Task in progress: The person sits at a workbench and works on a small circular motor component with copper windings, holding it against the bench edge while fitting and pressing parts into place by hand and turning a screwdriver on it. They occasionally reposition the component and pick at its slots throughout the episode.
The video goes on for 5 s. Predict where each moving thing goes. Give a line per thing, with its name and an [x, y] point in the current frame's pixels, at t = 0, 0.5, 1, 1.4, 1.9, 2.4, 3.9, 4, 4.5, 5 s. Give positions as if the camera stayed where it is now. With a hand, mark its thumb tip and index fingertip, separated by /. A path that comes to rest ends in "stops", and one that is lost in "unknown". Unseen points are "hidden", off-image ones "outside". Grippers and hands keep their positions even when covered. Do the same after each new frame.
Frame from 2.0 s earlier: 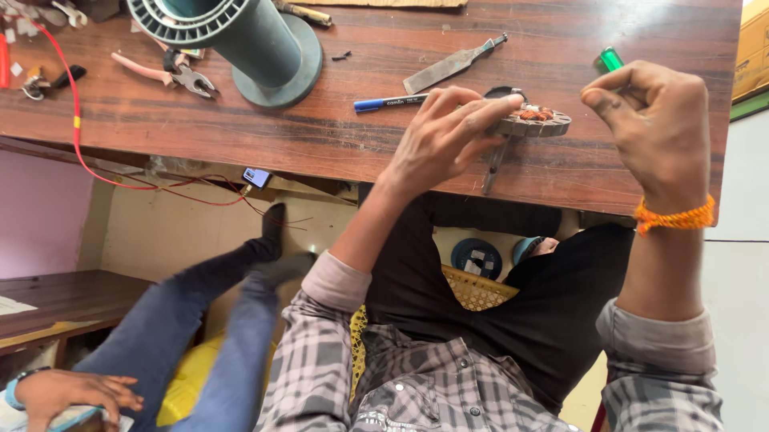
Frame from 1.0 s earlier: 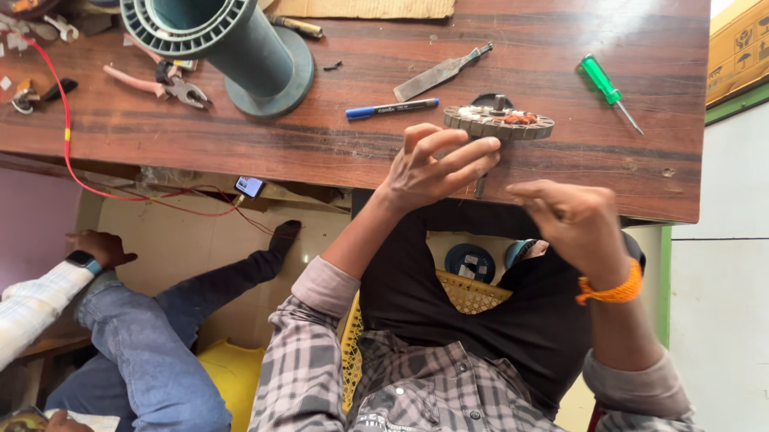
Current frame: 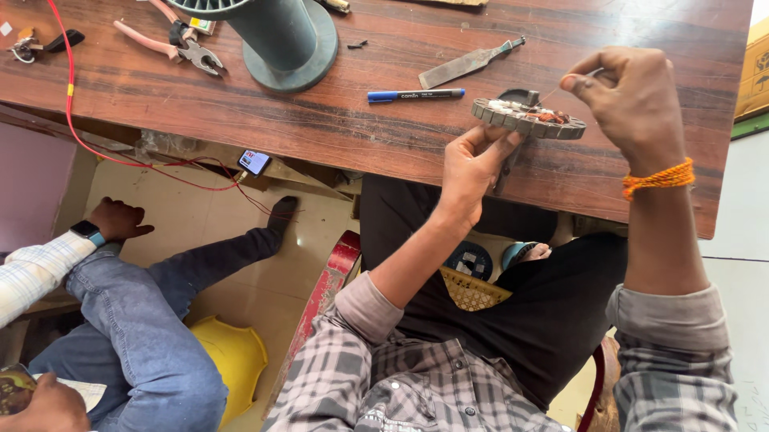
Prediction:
round motor stator with copper windings and shaft: [527, 119] [539, 123] [534, 122] [524, 120] [519, 118] [529, 120] [532, 123] [532, 122] [531, 122] [549, 129]
thin copper wire strand: [550, 92] [592, 124] hidden hidden hidden [561, 95] hidden hidden hidden [603, 103]
left hand: [515, 134]/[515, 129] [516, 144]/[539, 85] [510, 150]/[539, 128] [506, 163]/[515, 154] [509, 151]/[510, 152] [518, 139]/[517, 135] [511, 168]/[514, 159] [518, 165]/[513, 156] [518, 143]/[518, 147] [536, 155]/[550, 108]
right hand: [569, 77]/[573, 74] [606, 119]/[606, 109] [515, 176]/[514, 169] [553, 191]/[553, 179] [524, 95]/[535, 94] [572, 80]/[580, 82] [545, 199]/[549, 182] [549, 169]/[555, 161] [563, 84]/[562, 83] [612, 93]/[617, 89]

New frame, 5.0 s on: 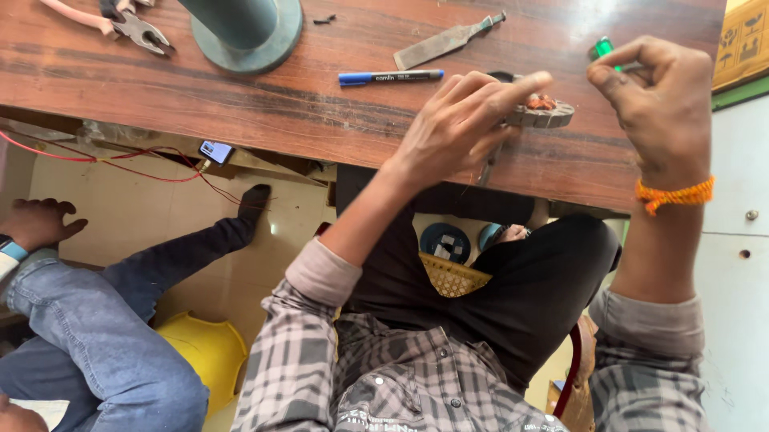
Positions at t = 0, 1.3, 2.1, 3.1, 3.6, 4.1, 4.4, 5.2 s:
round motor stator with copper windings and shaft: [529, 112] [496, 102] [510, 105] [522, 114] [506, 108] [490, 102] [491, 104] [518, 108]
thin copper wire strand: [580, 83] hidden [537, 80] hidden hidden hidden hidden [567, 83]
left hand: [515, 139]/[530, 90] [497, 153]/[495, 144] [494, 127]/[491, 121] [498, 128]/[525, 94] [495, 168]/[506, 159] [493, 140]/[486, 136] [487, 133]/[484, 132] [502, 130]/[510, 87]
right hand: [590, 73]/[594, 68] [509, 127]/[515, 121] [549, 66]/[556, 68] [503, 168]/[506, 160] [517, 206]/[513, 200] [506, 106]/[520, 109] [514, 77]/[516, 73] [583, 70]/[586, 63]

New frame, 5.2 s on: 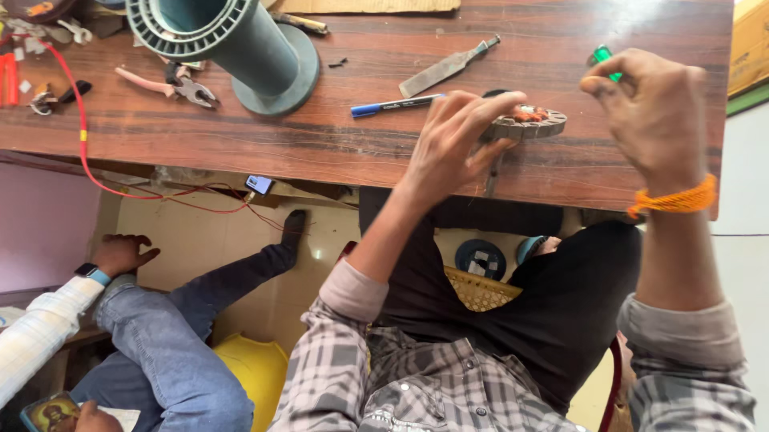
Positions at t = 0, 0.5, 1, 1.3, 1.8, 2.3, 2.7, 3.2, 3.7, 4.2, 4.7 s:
round motor stator with copper windings and shaft: [520, 122] [520, 124] [515, 122] [513, 123] [511, 121] [514, 122] [526, 125] [529, 126] [513, 121] [504, 121] [517, 121]
thin copper wire strand: [573, 92] [526, 157] [498, 190] hidden hidden hidden [579, 124] hidden hidden hidden [525, 93]
left hand: [509, 144]/[509, 104] [506, 148]/[511, 110] [507, 171]/[520, 162] [503, 178]/[501, 169] [504, 148]/[504, 146] [504, 146]/[495, 139] [511, 143]/[522, 111] [509, 154]/[528, 118] [507, 176]/[504, 167] [501, 155]/[498, 159] [507, 140]/[506, 145]
right hand: [587, 79]/[590, 72] [540, 176]/[541, 168] [512, 212]/[508, 207] [519, 184]/[521, 176] [523, 85]/[525, 82] [571, 79]/[575, 80] [594, 119]/[594, 113] [516, 181]/[518, 178] [517, 174]/[527, 167] [511, 98]/[516, 99] [536, 77]/[543, 76]

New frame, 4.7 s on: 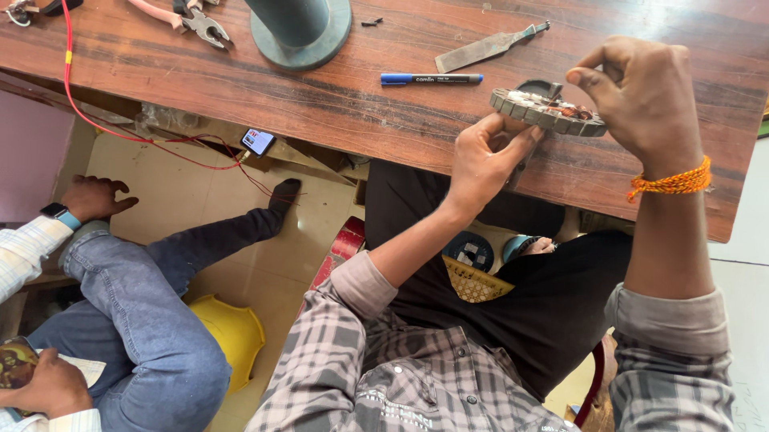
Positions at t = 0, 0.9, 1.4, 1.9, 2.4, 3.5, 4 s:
round motor stator with copper windings and shaft: [548, 114] [560, 121] [558, 119] [532, 108] [551, 112] [555, 120] [556, 117]
thin copper wire strand: [561, 86] [548, 163] [555, 134] [562, 106] [569, 80] hidden hidden
left hand: [534, 133]/[532, 137] [540, 141]/[562, 98] [534, 166]/[554, 152] [528, 162]/[531, 152] [536, 136]/[538, 135] [539, 140]/[550, 83] [535, 134]/[556, 81]
right hand: [577, 71]/[583, 71] [556, 178]/[565, 171] [528, 210]/[532, 205] [546, 126]/[558, 126] [584, 67]/[589, 67] [520, 190]/[533, 189] [511, 205]/[513, 200]

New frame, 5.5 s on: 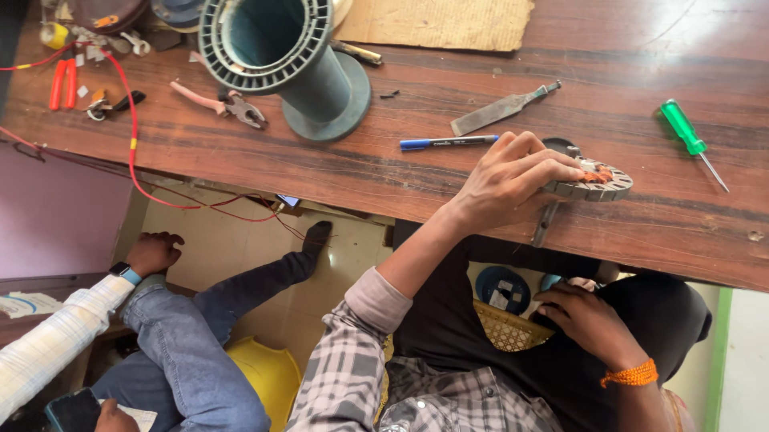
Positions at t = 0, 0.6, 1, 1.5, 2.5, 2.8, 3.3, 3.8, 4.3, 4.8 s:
round motor stator with copper windings and shaft: [583, 181] [567, 166] [565, 167] [575, 173] [565, 167] [565, 165] [571, 164] [563, 170] [552, 167] [569, 166]
left hand: [563, 206]/[579, 173] [502, 167]/[532, 130] [485, 135]/[517, 130] [533, 145]/[529, 146] [522, 136]/[525, 141] [521, 145]/[526, 141] [528, 189]/[564, 193] [542, 204]/[539, 191] [549, 190]/[540, 188] [556, 182]/[553, 181]
right hand: [542, 311]/[537, 296] [525, 329]/[518, 308] [516, 331]/[512, 316] [567, 290]/[567, 282] [567, 200]/[569, 192] [556, 196]/[555, 184] [552, 204]/[556, 194] [545, 221]/[554, 208] [578, 187]/[586, 184] [601, 118]/[606, 118]

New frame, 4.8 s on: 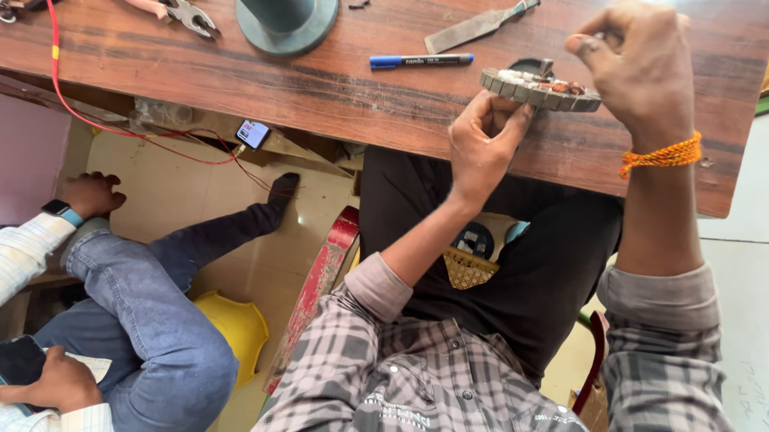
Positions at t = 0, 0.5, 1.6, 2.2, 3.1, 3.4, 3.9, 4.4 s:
round motor stator with copper windings and shaft: [541, 91] [547, 94] [527, 88] [530, 91] [543, 95] [544, 95] [536, 89] [519, 88]
thin copper wire strand: hidden [593, 98] hidden hidden [545, 120] hidden hidden hidden
left hand: [526, 110]/[523, 108] [521, 114]/[540, 69] [522, 142]/[521, 128] [519, 123]/[519, 122] [518, 116]/[540, 61] [518, 118]/[546, 84] [509, 138]/[522, 131] [511, 123]/[506, 133]
right hand: [576, 38]/[580, 39] [611, 96]/[609, 87] [549, 114]/[551, 107] [553, 62]/[553, 58] [562, 133]/[560, 121] [525, 147]/[524, 144] [560, 162]/[559, 153] [539, 76]/[542, 72]

